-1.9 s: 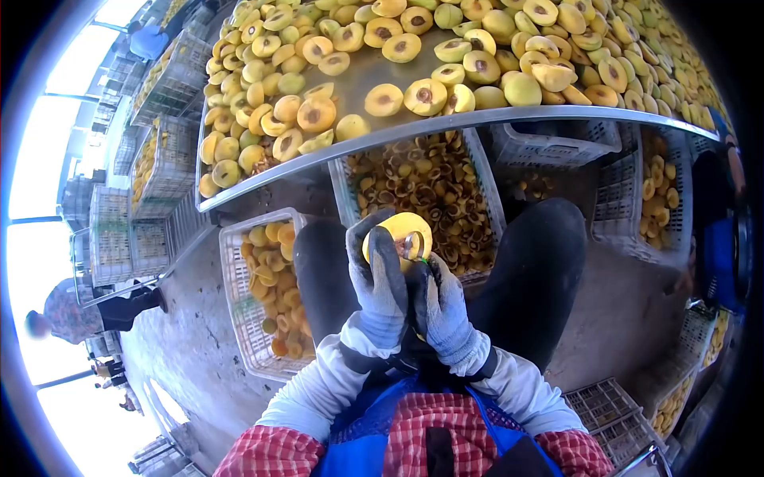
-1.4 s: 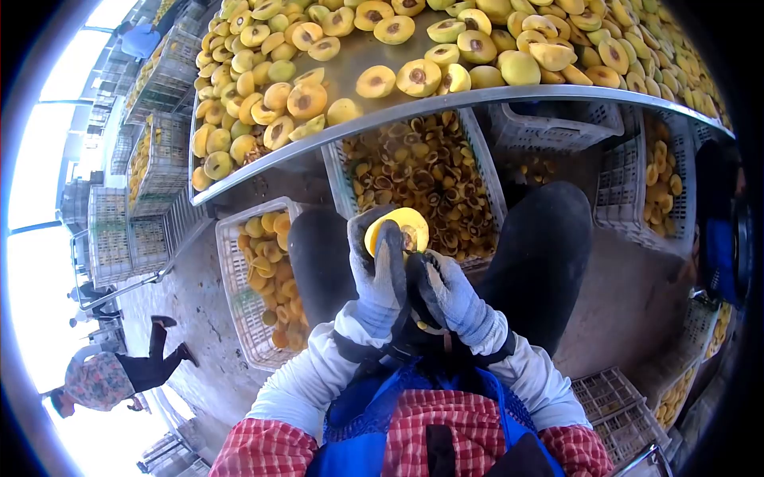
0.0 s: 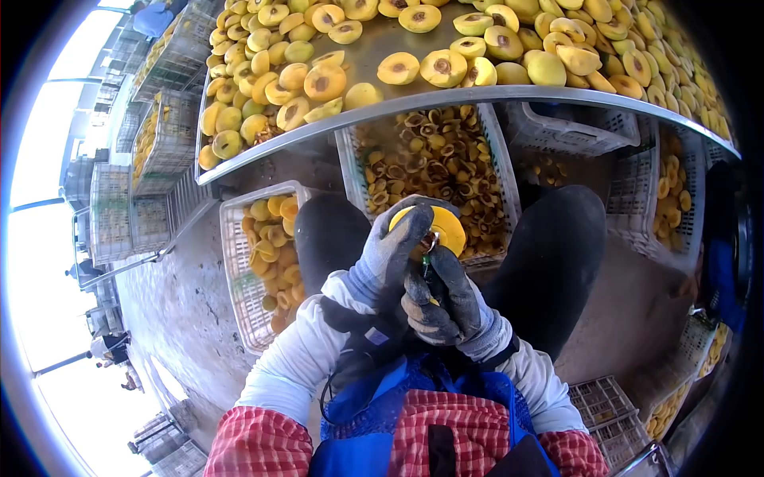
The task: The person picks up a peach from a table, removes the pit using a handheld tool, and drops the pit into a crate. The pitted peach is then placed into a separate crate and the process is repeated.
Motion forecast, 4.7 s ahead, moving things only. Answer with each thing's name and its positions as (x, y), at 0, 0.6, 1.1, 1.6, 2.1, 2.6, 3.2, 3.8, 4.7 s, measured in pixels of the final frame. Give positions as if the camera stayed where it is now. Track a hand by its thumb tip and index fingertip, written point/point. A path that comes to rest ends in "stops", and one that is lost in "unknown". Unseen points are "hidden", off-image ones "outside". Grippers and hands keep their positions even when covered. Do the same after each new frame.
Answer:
pitting tool with metal loop and green collar: (426, 260) (412, 256) (434, 211) (453, 187) (430, 234) (427, 261) (431, 254) (447, 202) (428, 253)
large orange peach half: (325, 82) (325, 82) (338, 74) (410, 184) (400, 208) (409, 235) (279, 238) hidden hidden
greenish-yellow peach half: (323, 110) (323, 110) (323, 110) (323, 110) (323, 110) (323, 110) (323, 110) (341, 88) (412, 229)
left hand: (424, 209)/(442, 209) (271, 253)/(255, 244) (341, 88)/(337, 57) (416, 180)/(412, 156) (378, 192)/(391, 181) (402, 227)/(399, 203) (280, 234)/(265, 218) (351, 104)/(347, 81) (396, 214)/(408, 203)
right hand: (446, 249)/(416, 289) (406, 270)/(393, 260) (423, 224)/(415, 214) (437, 201)/(446, 191) (417, 248)/(426, 232) (421, 280)/(422, 249) (442, 250)/(413, 274) (442, 206)/(428, 214) (421, 268)/(426, 252)

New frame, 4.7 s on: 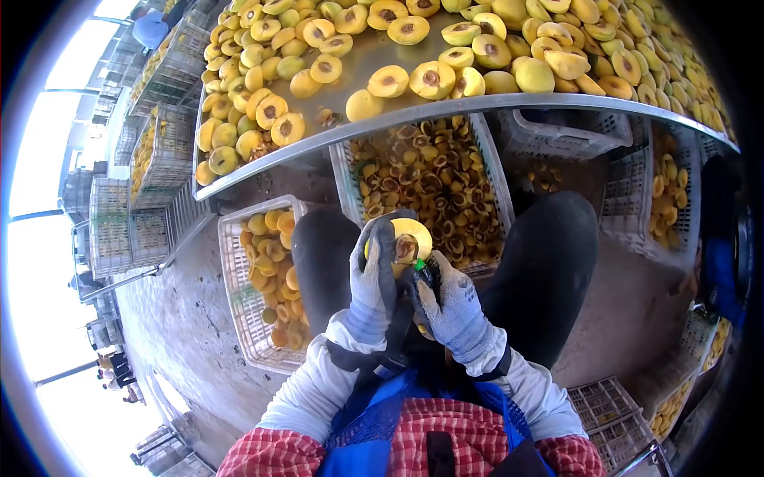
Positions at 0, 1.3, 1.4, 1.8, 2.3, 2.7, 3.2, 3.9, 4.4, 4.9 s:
pitting tool with metal loop and green collar: (420, 266) (404, 297) (411, 283) (397, 279) (428, 206) (409, 248) (405, 286) (399, 275) (407, 232) (410, 254)
greenish-yellow peach half: (403, 243) (369, 257) (328, 264) hidden hidden hidden hidden hidden hidden hidden
yellow peach half: (288, 129) (288, 129) (288, 129) (288, 129) (371, 172) (387, 225) (397, 261) hidden hidden hidden
yellow peach half: (271, 111) (271, 111) (271, 111) (271, 111) (271, 111) (271, 111) (271, 111) (271, 111) (297, 100) (325, 155)
left hand: (387, 229)/(399, 218) (345, 242)/(366, 241) (292, 250)/(313, 246) (273, 166)/(257, 160) (374, 164)/(358, 142) (377, 210)/(378, 197) (385, 244)/(397, 224) (256, 226)/(244, 219) (301, 101)/(294, 84) (450, 198)/(449, 170)
right hand: (413, 281)/(418, 264) (418, 287)/(404, 331) (427, 275)/(408, 321) (416, 258)/(397, 299) (415, 221)/(411, 219) (404, 272)/(407, 245) (403, 295)/(393, 315) (412, 269)/(387, 304) (407, 234)/(391, 246) (405, 223)/(405, 208)

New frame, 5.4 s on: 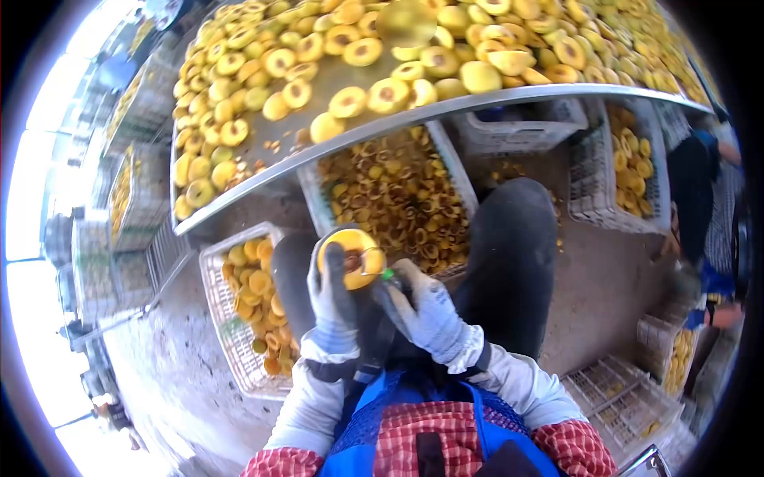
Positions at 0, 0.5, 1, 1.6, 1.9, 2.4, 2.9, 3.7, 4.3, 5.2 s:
pitting tool with metal loop and green collar: (388, 275) (392, 275) (384, 292) (386, 254) (390, 250) (410, 220) (398, 224) (407, 250) (408, 222) (382, 252)
yellow peach half: (352, 258) (369, 258) (385, 269) hidden hidden hidden hidden hidden hidden hidden
yellow peach half: (327, 128) (327, 128) (327, 128) (327, 128) (327, 128) (347, 160) (378, 209) (335, 257) hidden hidden
yellow peach half: (347, 103) (347, 103) (347, 103) (347, 103) (347, 103) (347, 103) (347, 103) (347, 103) (351, 106) (391, 236)
left hand: (337, 250)/(344, 239) (354, 251)/(357, 235) (371, 262)/(384, 246) (298, 281)/(276, 253) (375, 277)/(372, 252) (345, 127)/(318, 110) (368, 193)/(366, 178) (329, 243)/(333, 234) (359, 109)/(347, 96) (373, 222)/(388, 217)
right hand: (384, 290)/(390, 280) (386, 289)/(390, 280) (392, 295)/(384, 326) (393, 261)/(364, 259) (381, 267)/(378, 251) (400, 225)/(392, 227) (395, 233)/(396, 232) (419, 241)/(406, 273) (413, 221)/(398, 244) (390, 252)/(380, 293)

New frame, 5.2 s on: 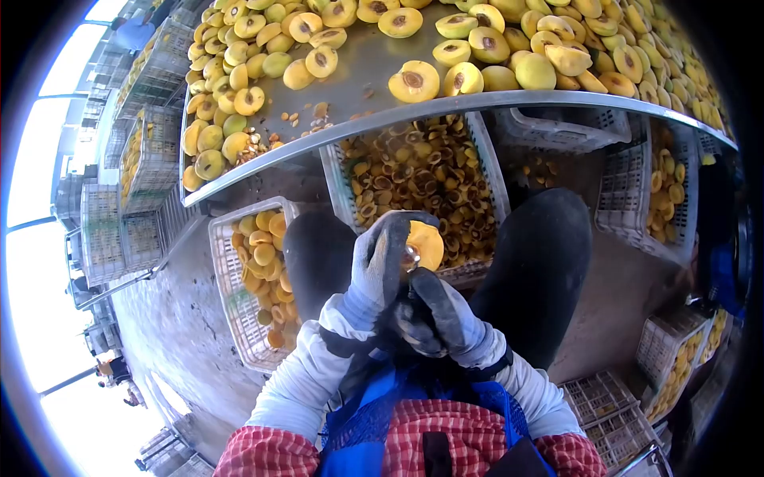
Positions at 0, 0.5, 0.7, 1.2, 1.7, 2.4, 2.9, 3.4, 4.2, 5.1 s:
pitting tool with metal loop and green collar: (408, 271) (414, 262) (424, 239) (447, 222) (436, 261) (427, 273) (433, 281) (419, 247) (445, 237) (414, 287)
large yellow peach half: (413, 81) (413, 81) (416, 80) (430, 193) (417, 236) (422, 250) (306, 257) hidden hidden hidden
small yellow peach half: (321, 62) (321, 62) (321, 62) (321, 62) (321, 62) (321, 62) (321, 62) (321, 62) (397, 204) (402, 259)
left hand: (401, 228)/(417, 222) (261, 208)/(249, 199) (415, 87)/(387, 66) (432, 166)/(431, 150) (410, 216)/(413, 200) (414, 239)/(414, 216) (295, 252)/(295, 235) (322, 55)/(301, 31) (401, 198)/(400, 171) (374, 257)/(388, 240)
right hand: (418, 275)/(401, 314) (432, 254)/(410, 296) (432, 238)/(409, 271) (445, 230)/(444, 226) (432, 277)/(426, 262) (422, 294)/(415, 282) (448, 266)/(428, 312) (429, 248)/(407, 275) (435, 242)/(427, 247) (410, 309)/(412, 287)

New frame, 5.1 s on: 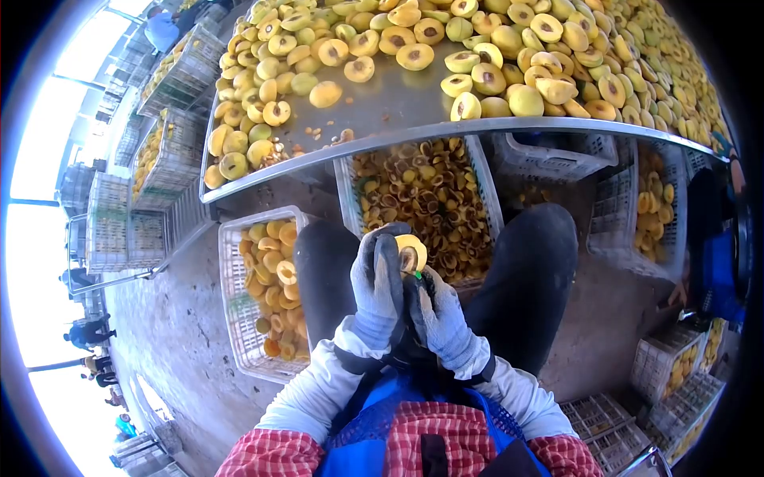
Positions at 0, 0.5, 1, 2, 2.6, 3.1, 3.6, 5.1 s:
pitting tool with metal loop and green collar: (418, 275) (415, 277) (415, 280) (422, 236) (425, 228) (416, 259) (412, 235) (441, 249)
orange-yellow peach half: (325, 94) (325, 94) (325, 94) (327, 91) (411, 205) (420, 237) hidden hidden
orange-yellow peach half: (276, 113) (276, 113) (276, 113) (276, 113) (276, 113) (276, 113) (276, 113) (412, 243)
left hand: (387, 240)/(398, 230) (405, 243)/(412, 234) (395, 247)/(402, 238) (341, 82)/(313, 84) (406, 192)/(413, 175) (411, 215)/(427, 214) (275, 176)/(266, 168) (417, 237)/(413, 223)
right hand: (413, 295)/(415, 276) (415, 286)/(403, 300) (410, 290)/(400, 281) (425, 240)/(410, 257) (419, 234)/(417, 228) (431, 252)/(411, 283) (425, 230)/(405, 259) (429, 266)/(441, 242)

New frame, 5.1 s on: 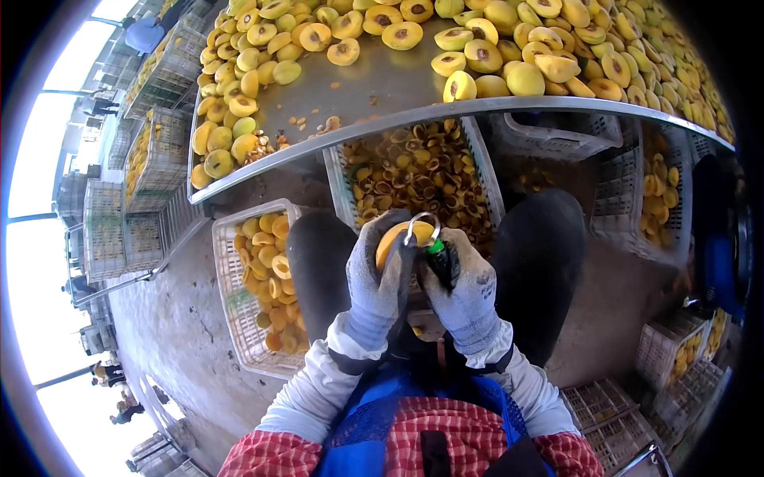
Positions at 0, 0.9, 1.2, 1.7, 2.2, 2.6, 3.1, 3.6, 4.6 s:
pitting tool with metal loop and green collar: (436, 248) (420, 282) (430, 275) (421, 279) (411, 291) (414, 269) hidden hidden (419, 233)
orange-yellow peach half: (403, 242) (398, 257) (409, 251) (398, 256) (423, 258) hidden hidden hidden hidden
left hand: (408, 237)/(404, 220) (384, 247)/(394, 235) (404, 246)/(407, 233) (388, 249)/(394, 234) (400, 231)/(425, 240) (256, 271)/(232, 265) (598, 90)/(592, 68) (531, 92)/(525, 60) (388, 93)/(380, 69)
right hand: (423, 266)/(436, 240) (415, 297)/(413, 270) (421, 291)/(416, 272) (415, 293)/(409, 274) (428, 277)/(415, 321) (428, 261)/(413, 299) (439, 217)/(425, 242) (431, 252)/(430, 247) (421, 230)/(407, 248)

